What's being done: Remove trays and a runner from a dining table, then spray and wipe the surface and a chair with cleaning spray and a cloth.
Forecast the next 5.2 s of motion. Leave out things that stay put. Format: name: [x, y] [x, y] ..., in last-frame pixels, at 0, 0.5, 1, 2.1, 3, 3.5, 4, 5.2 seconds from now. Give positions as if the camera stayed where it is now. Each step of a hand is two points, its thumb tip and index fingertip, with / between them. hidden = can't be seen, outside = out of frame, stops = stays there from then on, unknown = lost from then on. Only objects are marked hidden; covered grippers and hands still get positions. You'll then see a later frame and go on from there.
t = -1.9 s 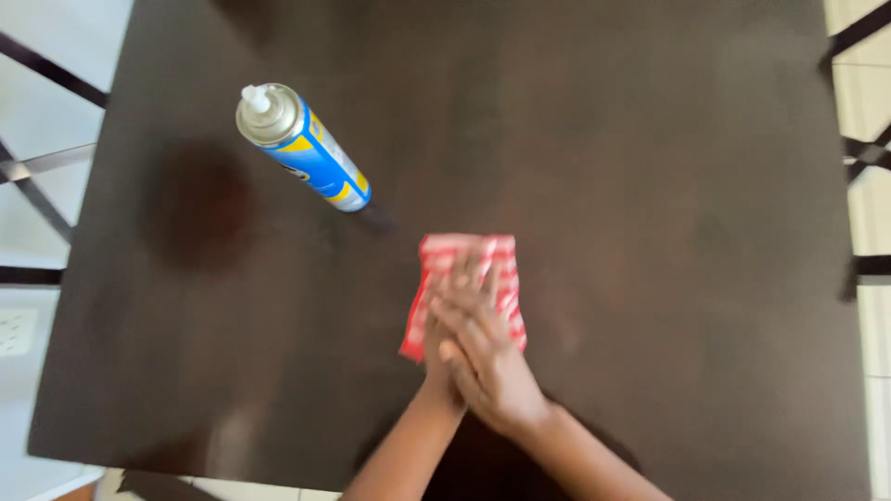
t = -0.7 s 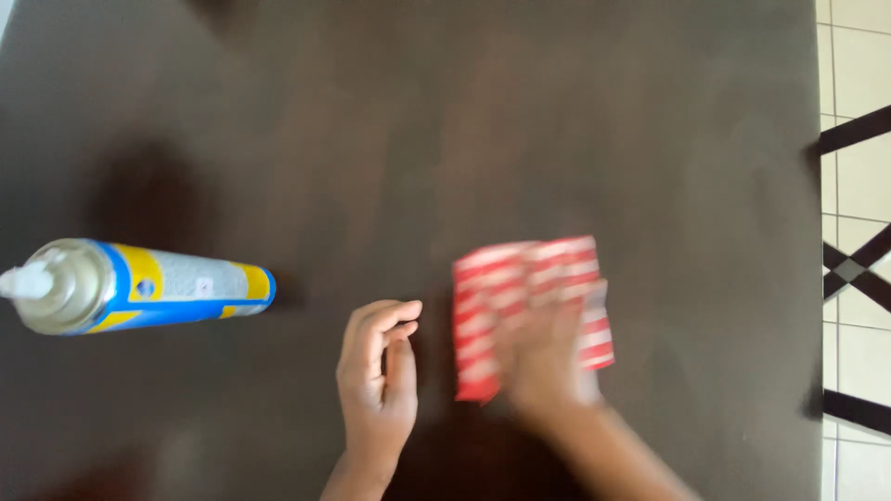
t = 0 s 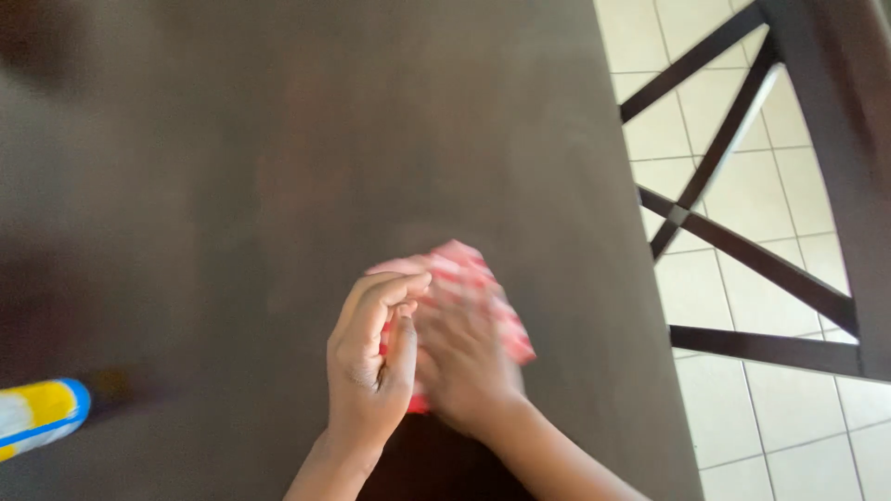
red and white striped cloth: [452, 313] [587, 314] [596, 287] [608, 230] [444, 134] [325, 241] [488, 184] [439, 245]
left hand: [401, 309]/[423, 280] [458, 317]/[484, 290] [459, 322]/[484, 294] [395, 356]/[415, 322] [160, 359]/[153, 322] [207, 368]/[200, 330] [221, 365]/[215, 322] [261, 384]/[257, 351]
right hand: [425, 345]/[421, 301] [550, 310]/[567, 256] [560, 297]/[579, 240] [577, 240]/[595, 184] [418, 154]/[425, 117] [308, 290]/[304, 242] [459, 205]/[469, 163] [416, 267]/[424, 220]

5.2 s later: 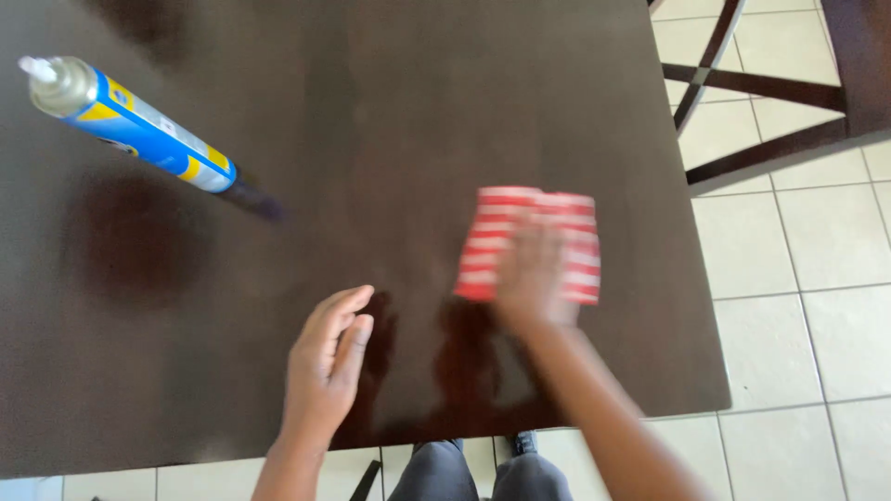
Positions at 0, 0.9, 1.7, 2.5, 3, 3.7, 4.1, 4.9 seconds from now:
red and white striped cloth: [530, 246] [532, 346] [179, 290] [25, 313] [10, 320] [445, 355] [538, 345] [650, 214]
left hand: [369, 318]/[370, 291] [455, 340]/[451, 312] [236, 300]/[198, 260] [49, 305]/[4, 341] [35, 319]/[12, 322] [453, 342]/[430, 317] [521, 327]/[536, 328] [621, 218]/[601, 190]
right hand: [504, 261]/[522, 220] [498, 374]/[503, 320] [424, 334]/[400, 347] [299, 315]/[278, 334] [293, 313]/[271, 331] [455, 335]/[431, 348] [580, 346]/[559, 351] [787, 139]/[764, 125]

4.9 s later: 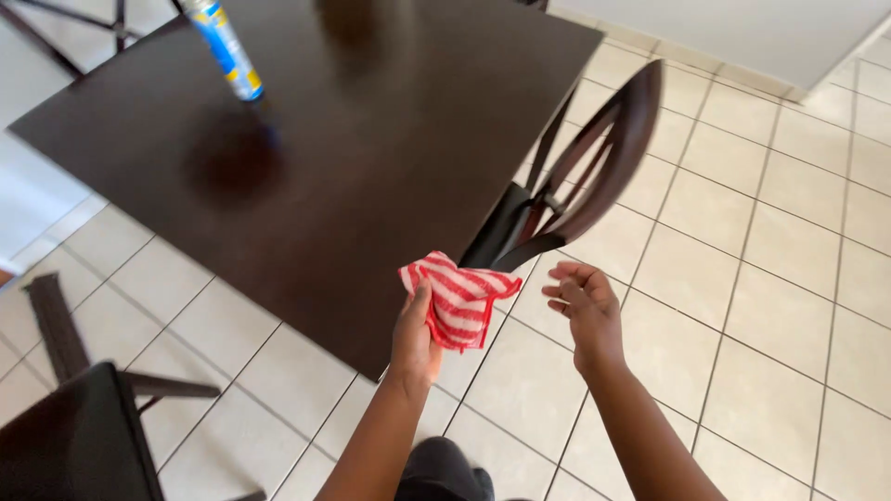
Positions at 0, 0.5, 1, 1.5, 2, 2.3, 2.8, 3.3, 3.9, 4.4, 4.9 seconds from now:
red and white striped cloth: [457, 296] [511, 267] [509, 283] [639, 347] [793, 425] [856, 432] [752, 407] [423, 360] [360, 470] outside [316, 400]
dark wooden cross-back chair with black seat: [557, 188] [559, 216] [504, 266] [562, 321] [669, 381] [698, 382] [488, 493] stops
left hand: [421, 282]/[438, 270] [495, 235]/[514, 240] [511, 258]/[527, 252] [638, 313]/[652, 316] [780, 381]/[799, 386] [845, 392]/[861, 400] [734, 377]/[746, 383] [415, 369]/[417, 351] [360, 490]/[351, 477] [317, 497]/[315, 484] [323, 410]/[301, 399]
right hand: [564, 286]/[557, 273] [596, 251]/[569, 251] [543, 281]/[535, 273] [697, 353]/[669, 346] [870, 433]/[834, 429] outside [861, 426]/outside [486, 320]/[469, 301] [341, 435]/[315, 448] [322, 443]/[309, 462] [284, 426]/[288, 437]

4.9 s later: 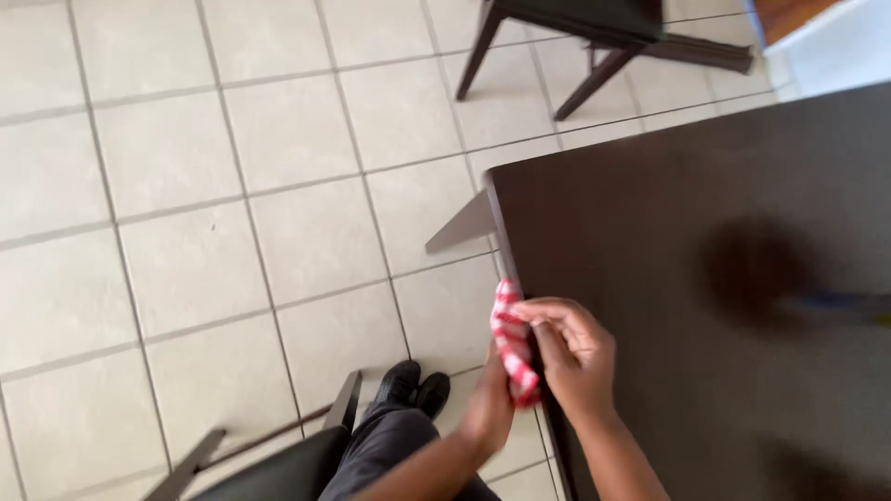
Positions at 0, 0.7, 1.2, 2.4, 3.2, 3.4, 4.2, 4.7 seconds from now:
red and white striped cloth: [514, 342] [508, 276] [514, 326] [550, 391] [565, 381] [560, 393] outside [748, 403]
left hand: [500, 342]/[526, 330] [522, 304]/[523, 280] [554, 349]/[519, 301] [595, 423]/[557, 378] [611, 400]/[598, 374] [601, 416]/[588, 397] [500, 483]/[525, 454] [714, 385]/[733, 360]
right hand: [532, 316]/[519, 310] [538, 302]/[519, 292] [541, 312]/[512, 288] [611, 399]/[589, 401] [637, 413]/[617, 376] [630, 421]/[609, 388] outside/[689, 493] [856, 386]/[859, 355]

